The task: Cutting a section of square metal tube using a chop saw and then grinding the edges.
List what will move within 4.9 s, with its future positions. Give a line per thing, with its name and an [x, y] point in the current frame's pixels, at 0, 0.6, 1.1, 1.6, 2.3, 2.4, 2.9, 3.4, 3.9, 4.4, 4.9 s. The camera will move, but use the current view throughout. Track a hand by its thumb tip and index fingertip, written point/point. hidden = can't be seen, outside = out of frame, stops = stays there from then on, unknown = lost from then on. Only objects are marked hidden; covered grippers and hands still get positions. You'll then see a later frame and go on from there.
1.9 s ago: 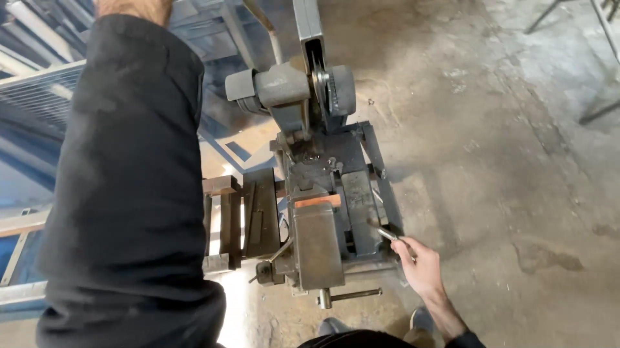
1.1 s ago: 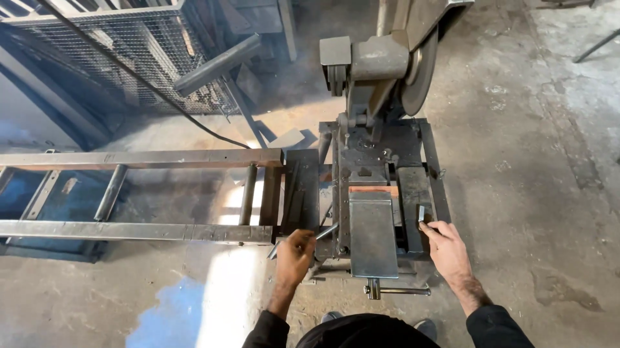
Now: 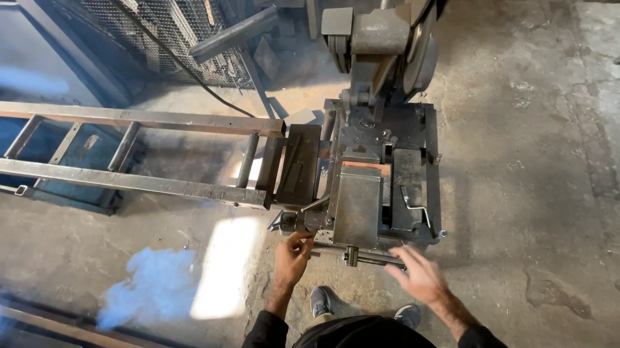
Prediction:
rusty square metal tube: [366, 167] [366, 167] [366, 167] [366, 167] [366, 167] [369, 165] [365, 174] [429, 221] [413, 217] [412, 207] [415, 203]
steel vise screw handle: [373, 259] [359, 265] [320, 258] [351, 255] [361, 262] [336, 255] [340, 259] stops
left hand: [311, 243]/[312, 237] [328, 233]/[327, 221] [275, 248]/[276, 233] [274, 227]/[277, 225] [330, 176]/[329, 171] [355, 170]/[352, 162] [381, 180]/[378, 174] [424, 202]/[440, 182] [414, 193]/[434, 178] [415, 188]/[431, 167] [413, 178]/[434, 168]
right hand: [393, 258]/[396, 244] [366, 269]/[386, 282] [311, 271]/[315, 251] [348, 282]/[373, 238] [355, 292]/[387, 247] [327, 279]/[345, 263] [387, 333]/[401, 306] [434, 282]/[461, 256] [443, 199]/[451, 176] [479, 173]/[478, 164] [441, 193]/[470, 188]

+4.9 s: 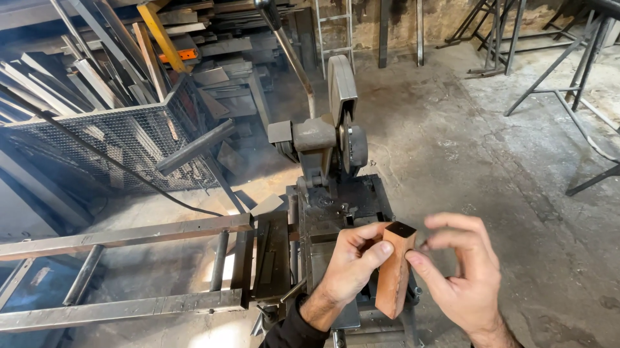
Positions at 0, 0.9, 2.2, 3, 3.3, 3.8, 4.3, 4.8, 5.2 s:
rusty square metal tube: [395, 269] [402, 245] [410, 246] [428, 280] [432, 279] [432, 293] [427, 274] [418, 184] [412, 157]
left hand: [387, 246]/[401, 234] [404, 262]/[404, 229] [410, 263]/[404, 228] [289, 345]/[284, 332] [277, 332]/[275, 308] [273, 325]/[270, 327] unknown
right hand: [413, 255]/[433, 245] [409, 260]/[426, 249] [405, 269]/[422, 225] [436, 285]/[422, 258] [431, 302]/[433, 260] [438, 289]/[422, 261] [425, 280]/[414, 251] [429, 198]/[422, 200] [420, 159]/[414, 160]

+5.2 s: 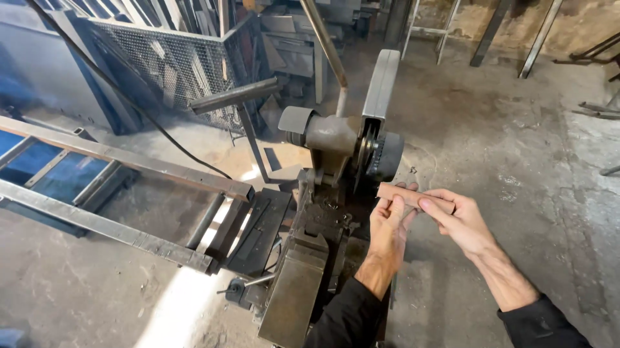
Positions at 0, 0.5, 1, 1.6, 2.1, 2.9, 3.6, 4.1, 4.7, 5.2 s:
rusty square metal tube: [415, 199] [400, 191] [395, 185] [394, 186] [394, 188] [392, 189] [392, 189] [399, 192] [392, 189] [391, 189]
left hand: [402, 195]/[403, 181] [394, 188]/[394, 181] [388, 180]/[389, 174] [388, 184]/[387, 175] [387, 187]/[386, 176] [386, 188]/[386, 177] [382, 187]/[387, 187] [389, 193]/[389, 189] [389, 186]/[385, 185] [387, 189]/[382, 186]
right hand: [426, 203]/[422, 200] [409, 193]/[408, 191] [404, 187]/[403, 186] [402, 186]/[400, 185] [402, 188]/[401, 187] [399, 188]/[399, 186] [391, 194]/[397, 189] [410, 195]/[408, 187] [404, 187]/[400, 184] [403, 186]/[399, 186]

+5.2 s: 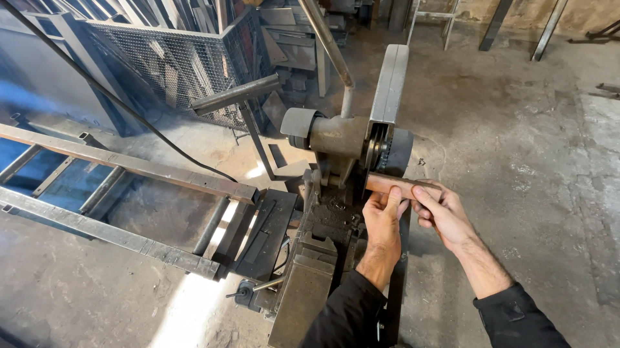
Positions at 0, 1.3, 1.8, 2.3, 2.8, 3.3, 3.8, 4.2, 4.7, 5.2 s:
rusty square metal tube: [402, 189] [400, 190] [401, 192] [420, 198] [401, 190] [399, 188] [400, 187] [399, 187] [399, 191] [398, 195]
left hand: [398, 189]/[392, 184] [392, 191]/[393, 192] [390, 191]/[393, 194] [416, 200]/[412, 194] [398, 191]/[393, 186] [397, 188]/[391, 183] [397, 188]/[391, 183] [396, 188]/[390, 182] [395, 191]/[392, 187] [389, 193]/[393, 196]
right hand: [415, 186]/[411, 185] [411, 191]/[408, 190] [408, 198]/[409, 196] [442, 195]/[436, 199] [422, 188]/[415, 191] [419, 186]/[411, 189] [418, 186]/[410, 190] [418, 187]/[411, 190] [416, 192]/[411, 194] [408, 201]/[408, 202]

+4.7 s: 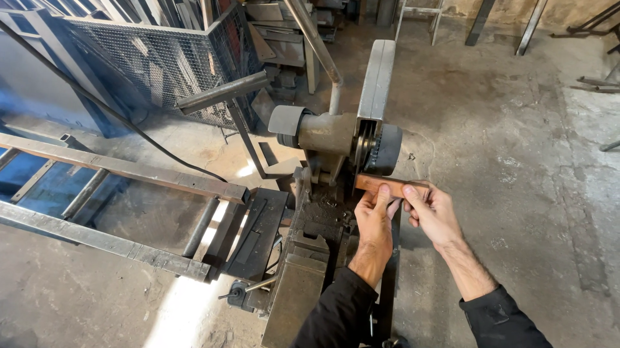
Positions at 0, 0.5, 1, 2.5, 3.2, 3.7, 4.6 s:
rusty square metal tube: [391, 187] [391, 191] [411, 198] [391, 185] [391, 186] [389, 188] [435, 222]
left hand: [387, 187]/[384, 183] [382, 189]/[386, 192] [414, 201]/[408, 194] [392, 182]/[387, 183] [391, 183]/[387, 185] [384, 184]/[385, 192] [450, 230]/[428, 208]
right hand: [408, 187]/[403, 190] [401, 197]/[401, 198] [432, 192]/[425, 204] [406, 181]/[401, 189] [404, 183]/[403, 192] [396, 190]/[400, 198] [459, 221]/[445, 198]

